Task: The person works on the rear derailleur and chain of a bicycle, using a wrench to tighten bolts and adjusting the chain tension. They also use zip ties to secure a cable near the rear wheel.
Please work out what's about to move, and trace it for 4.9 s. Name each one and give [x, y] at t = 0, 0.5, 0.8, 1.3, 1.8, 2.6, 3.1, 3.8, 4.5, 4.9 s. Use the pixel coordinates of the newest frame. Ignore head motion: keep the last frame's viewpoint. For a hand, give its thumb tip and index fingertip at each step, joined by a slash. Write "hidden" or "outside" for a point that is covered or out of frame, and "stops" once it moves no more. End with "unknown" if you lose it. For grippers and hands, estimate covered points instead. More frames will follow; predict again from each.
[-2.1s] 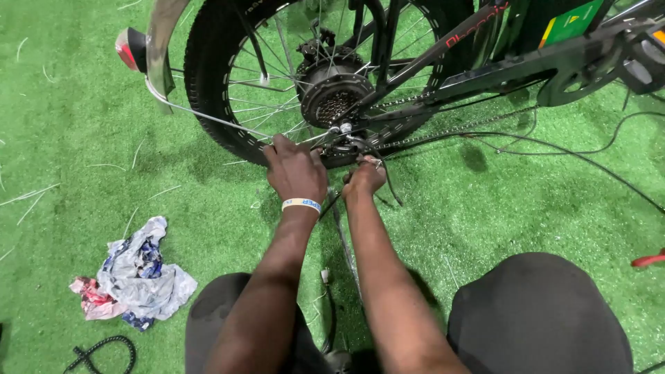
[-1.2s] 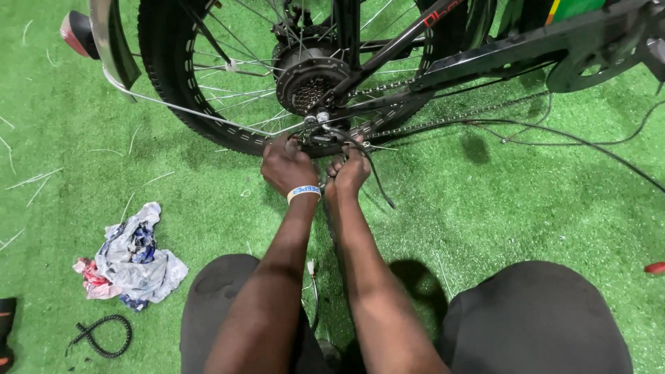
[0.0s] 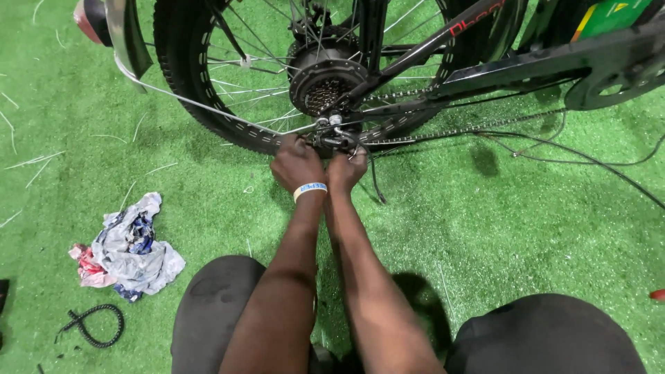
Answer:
small silver wrench: [346, 163] [350, 171] [373, 170] [657, 163] outside outside outside outside outside outside
black gear cable with silver inner wire: [310, 133] [311, 137] [315, 132] [334, 138] hidden hidden hidden hidden hidden hidden
left hand: [300, 147]/[301, 145] [305, 145]/[306, 141] [310, 143]/[309, 138] [334, 155]/[326, 140] [457, 133]/[437, 122] outside outside outside outside outside
right hand: [342, 153]/[343, 147] [343, 153]/[344, 155] [361, 174]/[362, 180] [642, 153]/[622, 163] outside outside outside outside outside outside

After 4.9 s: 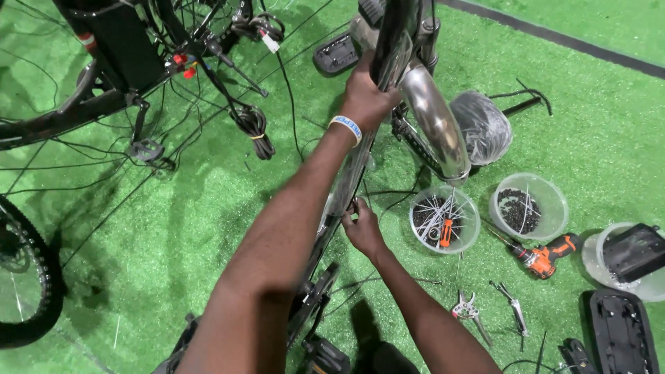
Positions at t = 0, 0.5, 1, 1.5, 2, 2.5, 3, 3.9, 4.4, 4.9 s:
small silver wrench: [354, 210] [352, 217] [360, 212] [363, 186] [369, 181] [367, 182] [367, 183] outside outside outside
left hand: [410, 88]/[391, 57] [390, 99]/[375, 48] [313, 299]/[307, 303] [319, 300]/[320, 296] [319, 301]/[316, 295] [320, 286]/[319, 280] [323, 299]/[315, 290] outside outside outside
right hand: [344, 216]/[349, 204] [347, 224]/[350, 218] [351, 214]/[355, 207] [352, 192]/[359, 181] [360, 186]/[365, 174] [358, 189]/[364, 178] [358, 190]/[363, 178] outside outside outside

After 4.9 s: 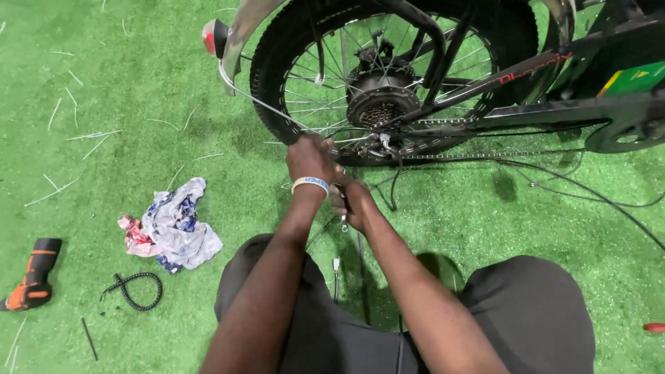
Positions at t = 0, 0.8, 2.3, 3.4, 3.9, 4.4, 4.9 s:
small silver wrench: [344, 208] [331, 182] [352, 195] [350, 187] [348, 188] [337, 185] [353, 186]
black gear cable with silver inner wire: [332, 135] [313, 130] [320, 127] [319, 128] [317, 128] [316, 129] [318, 135]
left hand: [329, 143]/[328, 149] [320, 130]/[316, 132] [318, 128]/[318, 130] [314, 131]/[319, 131] [314, 130]/[318, 127] [314, 129]/[317, 128] [317, 141]/[322, 147]
right hand: [339, 171]/[332, 181] [331, 160]/[330, 156] [349, 174]/[359, 176] [360, 164]/[364, 167] [359, 163]/[362, 169] [346, 156]/[346, 156] [357, 163]/[364, 167]

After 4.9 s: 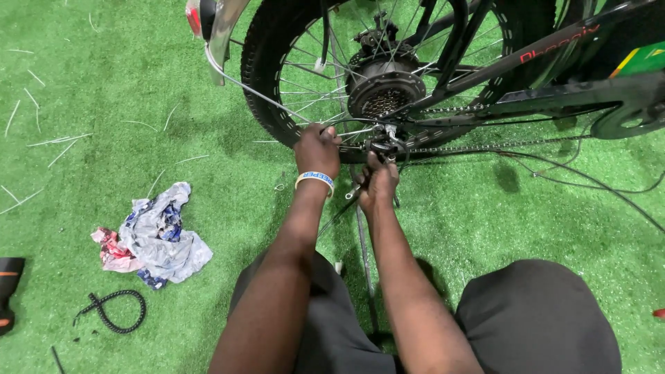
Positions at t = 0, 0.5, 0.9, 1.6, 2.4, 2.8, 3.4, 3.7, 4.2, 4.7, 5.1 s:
small silver wrench: [367, 179] [389, 182] [391, 174] [386, 174] [379, 174] [385, 174] [378, 172] [377, 177] [382, 173] [386, 174] [395, 174]
black gear cable with silver inner wire: [335, 122] [350, 136] [361, 130] [361, 132] [364, 133] [363, 136] [363, 132] [364, 132] [356, 135] [362, 140] [363, 135]
left hand: [332, 130]/[336, 136] [354, 145]/[345, 148] [359, 139]/[357, 139] [352, 139]/[354, 137] [372, 140]/[362, 143] [357, 146]/[361, 144] [360, 140]/[364, 141] [367, 139]/[359, 141] [353, 145]/[356, 141] [354, 149]/[357, 149] [361, 144]/[357, 147]
right hand: [370, 154]/[378, 158] [407, 158]/[411, 158] [404, 156]/[410, 154] [397, 158]/[400, 154] [391, 160]/[385, 158] [391, 158]/[385, 159] [395, 157]/[388, 154] [389, 159]/[389, 154] [392, 162]/[386, 157] [405, 168]/[401, 163] [407, 161]/[412, 156]

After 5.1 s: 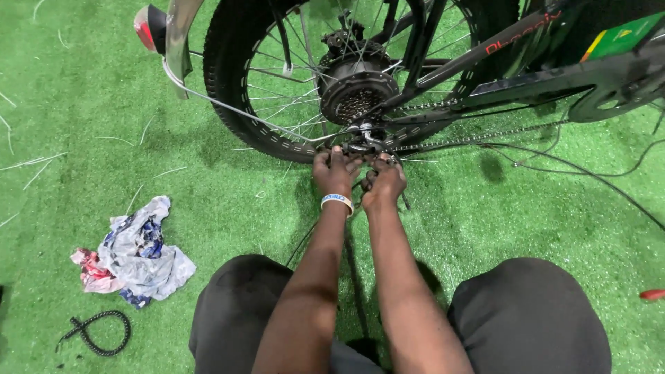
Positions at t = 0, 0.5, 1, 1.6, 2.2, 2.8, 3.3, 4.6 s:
small silver wrench: [372, 177] [381, 180] [383, 184] [384, 188] [385, 181] [381, 173] [378, 172] [362, 190]
left hand: [333, 150]/[330, 153] [362, 159]/[357, 155] [361, 162]/[358, 155] [358, 161]/[354, 155] [357, 156]/[353, 152] [357, 149]/[356, 148] [357, 148]/[357, 147] [338, 173]/[343, 179]
right hand: [383, 163]/[387, 157] [387, 164]/[373, 157] [393, 164]/[392, 159] [392, 166]/[390, 162] [391, 159]/[389, 157] [392, 159]/[394, 160] [377, 162]/[379, 166] [362, 162]/[361, 157]

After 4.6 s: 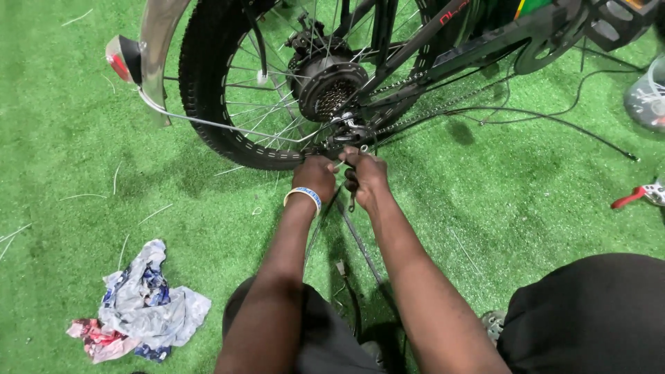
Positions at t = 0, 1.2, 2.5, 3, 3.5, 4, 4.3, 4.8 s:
small silver wrench: [356, 180] [341, 180] [364, 160] [366, 164] [371, 157] [378, 164] [381, 164] [369, 174]
black gear cable with silver inner wire: [321, 144] [317, 132] [336, 123] [323, 134] [324, 133] stops
left hand: [330, 169]/[335, 175] [333, 145]/[336, 141] [352, 143]/[349, 143] [344, 151]/[340, 150] [342, 148]/[338, 148] [342, 146]/[344, 145] stops
right hand: [349, 153]/[347, 149] [351, 148]/[344, 149] [354, 144]/[353, 140] [392, 134]/[388, 132] [395, 130]/[390, 127] [393, 133]/[388, 132] [391, 134]/[388, 132] [382, 145]/[378, 145]

